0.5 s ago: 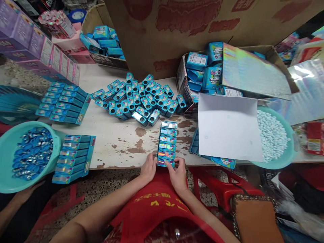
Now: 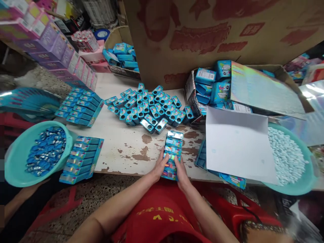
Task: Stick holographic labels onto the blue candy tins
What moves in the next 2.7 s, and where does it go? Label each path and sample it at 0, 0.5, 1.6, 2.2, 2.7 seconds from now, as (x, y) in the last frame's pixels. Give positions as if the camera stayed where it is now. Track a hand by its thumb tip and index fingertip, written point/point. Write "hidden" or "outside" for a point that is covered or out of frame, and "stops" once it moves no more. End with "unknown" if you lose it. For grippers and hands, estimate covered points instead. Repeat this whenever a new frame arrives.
tray of blue candy tins: (172, 155) (112, 156) (133, 176) stops
white-backed holographic label sheet: (239, 144) (239, 144) (231, 124) (214, 172) (174, 171)
left hand: (169, 154)/(167, 147) (111, 159)/(107, 153) (213, 127)/(204, 117) (182, 153)/(182, 149) (147, 144)/(152, 140)

